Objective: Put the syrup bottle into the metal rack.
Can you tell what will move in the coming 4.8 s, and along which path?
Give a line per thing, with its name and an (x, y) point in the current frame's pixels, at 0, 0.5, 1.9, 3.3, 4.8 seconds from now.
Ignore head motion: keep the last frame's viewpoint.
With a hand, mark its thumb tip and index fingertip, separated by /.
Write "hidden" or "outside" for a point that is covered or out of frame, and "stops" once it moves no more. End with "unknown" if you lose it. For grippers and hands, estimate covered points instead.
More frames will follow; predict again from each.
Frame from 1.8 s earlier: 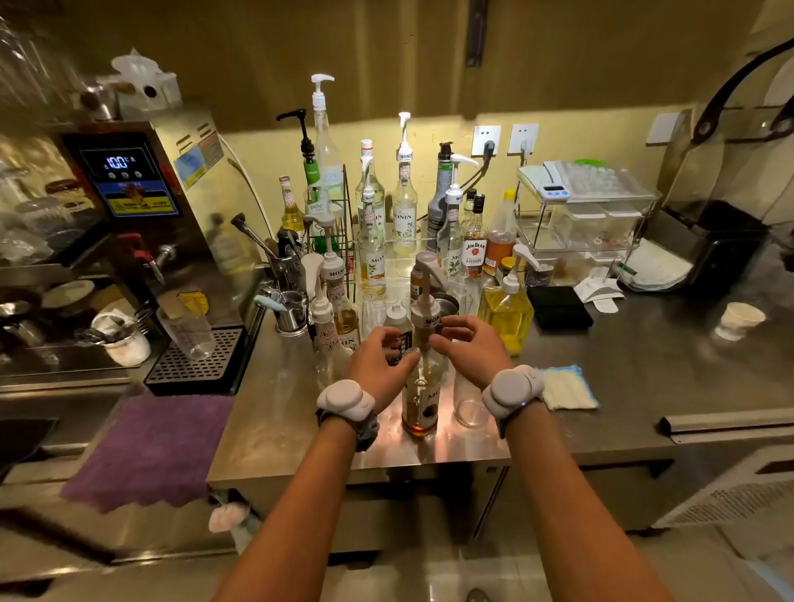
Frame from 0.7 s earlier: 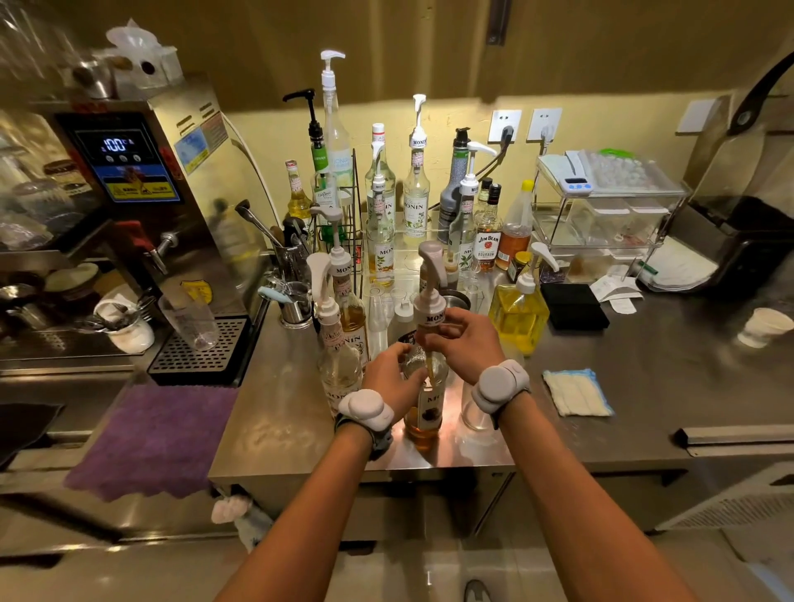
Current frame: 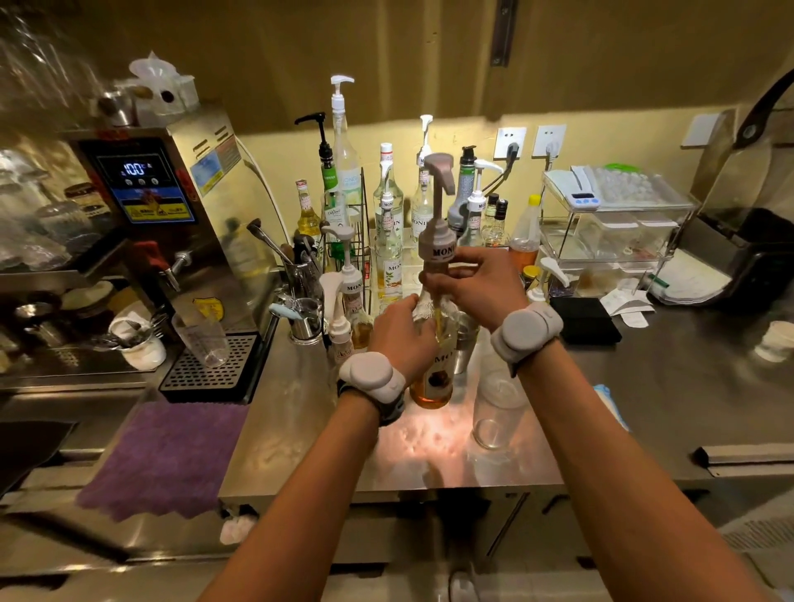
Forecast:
nearly empty Monin syrup pump bottle: (437, 325) (453, 226) (434, 205) (432, 236) (433, 237)
left hand: (432, 316)/(418, 291) (447, 219)/(428, 199) (428, 209)/(417, 196) (428, 241)/(423, 233) (402, 304)/(403, 301)
right hand: (424, 281)/(429, 260) (439, 177)/(445, 167) (424, 185)/(430, 179) (423, 220)/(428, 218) (385, 273)/(384, 273)

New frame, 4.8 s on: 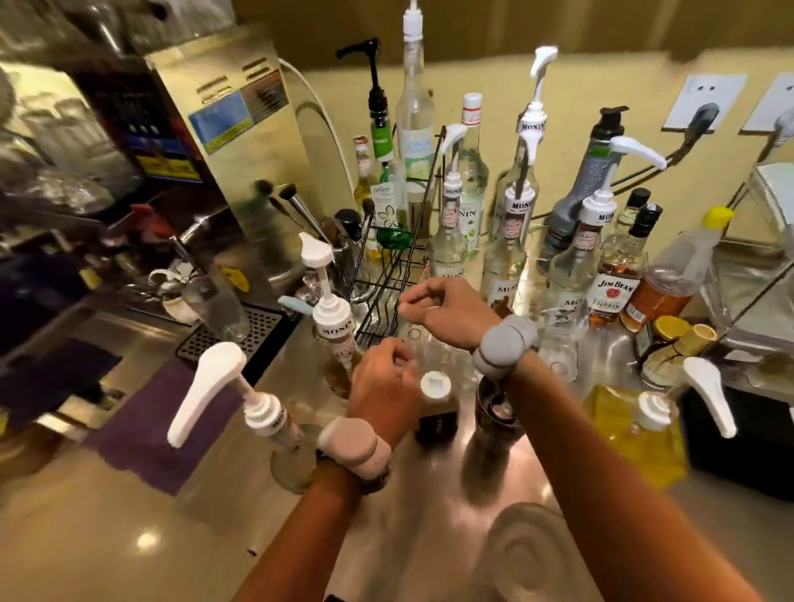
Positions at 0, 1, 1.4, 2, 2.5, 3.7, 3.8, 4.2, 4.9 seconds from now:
amber Monin syrup pump bottle: (342, 361) (353, 362) (356, 355) (354, 307) (358, 235) (375, 208) (376, 212) stops
left hand: (410, 364)/(412, 360) (344, 380)/(326, 353) (346, 369)/(332, 347) (347, 312)/(335, 295) (336, 282)/(326, 239) (381, 272)/(370, 235) (382, 274)/(370, 240) (385, 281)/(371, 247) (388, 280)/(371, 246)
right hand: (400, 309)/(402, 304) (329, 352)/(334, 330) (338, 339)/(335, 323) (340, 280)/(341, 267) (345, 195)/(345, 179) (360, 172)/(362, 158) (361, 178)/(364, 165) (367, 186)/(369, 175) (366, 186)/(368, 179)

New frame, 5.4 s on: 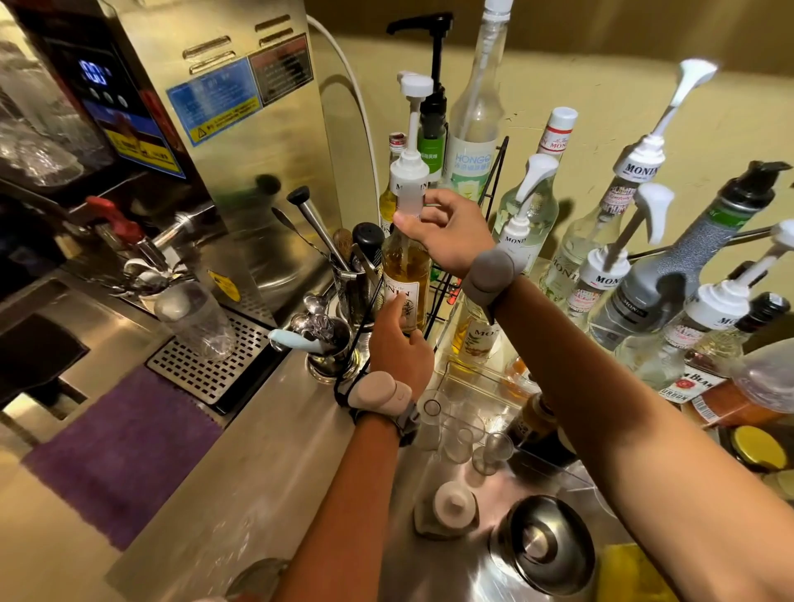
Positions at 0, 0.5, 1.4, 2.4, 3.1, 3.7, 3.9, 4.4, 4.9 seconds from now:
clear Monin syrup pump bottle: (257, 583) (257, 583) (257, 583) outside (291, 569) (308, 431) (320, 369) (356, 319) (372, 333)
left hand: (414, 328)/(401, 289) (417, 331)/(411, 313) (405, 592)/(413, 582) outside outside/(272, 558) (280, 478)/(285, 418) (291, 402)/(293, 350) (336, 333)/(339, 282) (360, 348)/(367, 317)
right hand: (396, 216)/(408, 210) (423, 233)/(438, 225) (469, 487)/(469, 487) outside outside/(232, 577) (226, 435)/(240, 405) (244, 347)/(281, 307) (301, 277)/(331, 253) (337, 299)/(337, 292)

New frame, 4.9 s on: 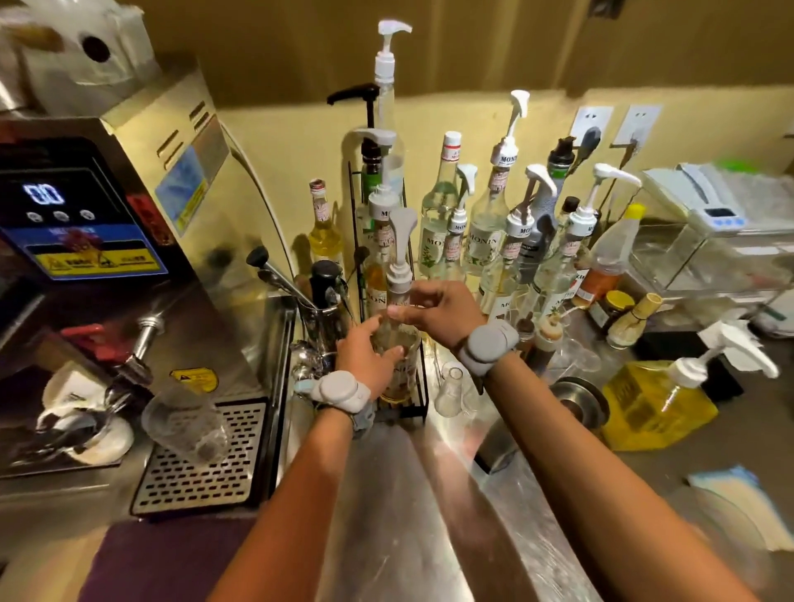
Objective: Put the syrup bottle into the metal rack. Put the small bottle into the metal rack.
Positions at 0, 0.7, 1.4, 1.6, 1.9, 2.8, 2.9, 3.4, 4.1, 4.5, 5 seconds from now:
small black-label bottle with white cap: (499, 444) (499, 444) (499, 444) (499, 444) (499, 444) (519, 437) (520, 438) (516, 430) (506, 357) (498, 309) (477, 327)
left hand: (402, 347)/(390, 323) (395, 353)/(389, 320) (399, 351)/(370, 312) (403, 346)/(373, 315) (442, 374)/(421, 356) (533, 450)/(524, 410) (534, 450)/(528, 408) (521, 436)/(519, 400) (513, 357)/(506, 317) (502, 309)/(492, 276) (479, 327)/(474, 300)
right hand: (389, 309)/(392, 301) (381, 314)/(388, 304) (394, 322)/(410, 300) (426, 328)/(432, 318) (493, 353)/(491, 350) (546, 421)/(529, 414) (543, 423)/(527, 414) (543, 418)/(525, 405) (536, 342)/(521, 329) (522, 294)/(511, 285) (500, 317)/(487, 308)

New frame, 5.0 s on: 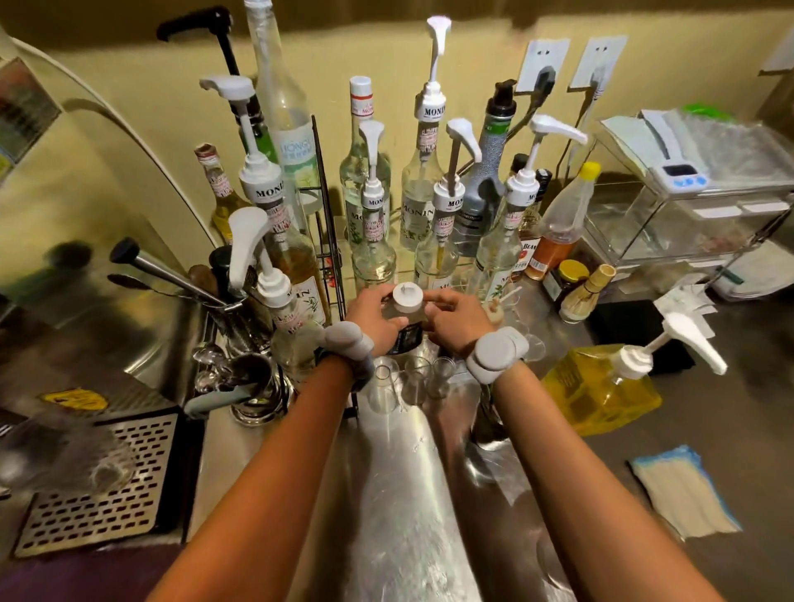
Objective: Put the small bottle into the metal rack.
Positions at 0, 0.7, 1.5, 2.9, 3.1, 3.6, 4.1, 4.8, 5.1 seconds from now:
small black-label bottle with white cap: (406, 319) (406, 332) stops
steel measuring cup: (489, 422) (489, 422) (489, 422) (514, 410) (510, 402) (498, 377) (492, 362) (486, 359) (486, 359)
left hand: (407, 320)/(402, 287) (407, 337)/(400, 310) (434, 336)/(422, 319) (515, 439)/(489, 422) (512, 432)/(487, 414) (503, 405)/(480, 386) (514, 386)/(486, 376) (555, 412)/(535, 403) (600, 408)/(579, 390)
right hand: (428, 308)/(416, 297) (423, 322)/(416, 315) (475, 331)/(471, 339) (557, 422)/(538, 415) (552, 414)/(533, 409) (534, 394)/(521, 394) (524, 381)/(528, 386) (568, 390)/(557, 394) (605, 407)/(606, 422)

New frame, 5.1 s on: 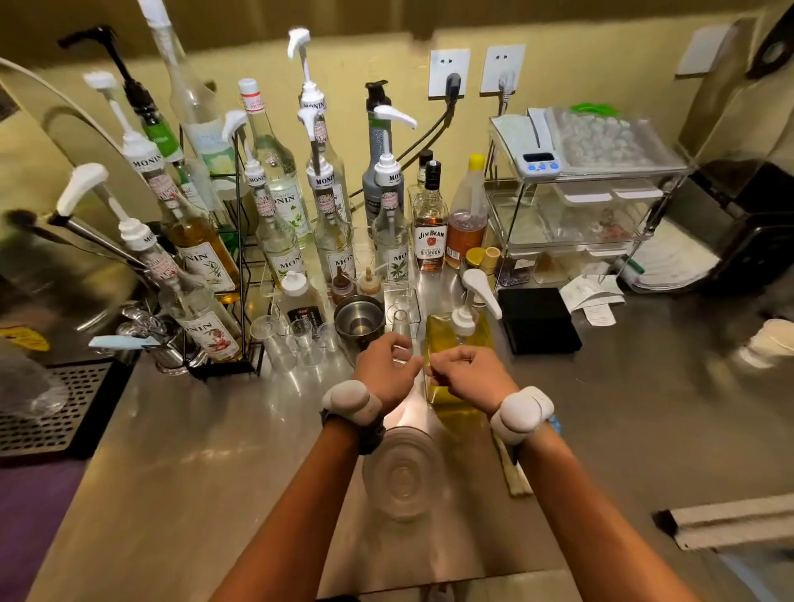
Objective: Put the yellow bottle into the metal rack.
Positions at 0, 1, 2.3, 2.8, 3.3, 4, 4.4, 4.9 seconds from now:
square yellow pump bottle: (458, 344) (460, 358) (453, 287) (448, 276) (445, 268) (445, 264) stops
left hand: (422, 356)/(412, 342) (450, 357)/(440, 343) (436, 285)/(432, 271) (433, 268)/(430, 260) (430, 259)/(428, 250) (435, 256)/(428, 243) (444, 265)/(439, 267) (424, 305)/(418, 302)
right hand: (431, 357)/(428, 369) (480, 355)/(487, 323) (470, 279)/(473, 259) (466, 262)/(469, 244) (464, 250)/(466, 233) (462, 248)/(467, 231) (460, 261)/(464, 260) (459, 318)/(455, 320)

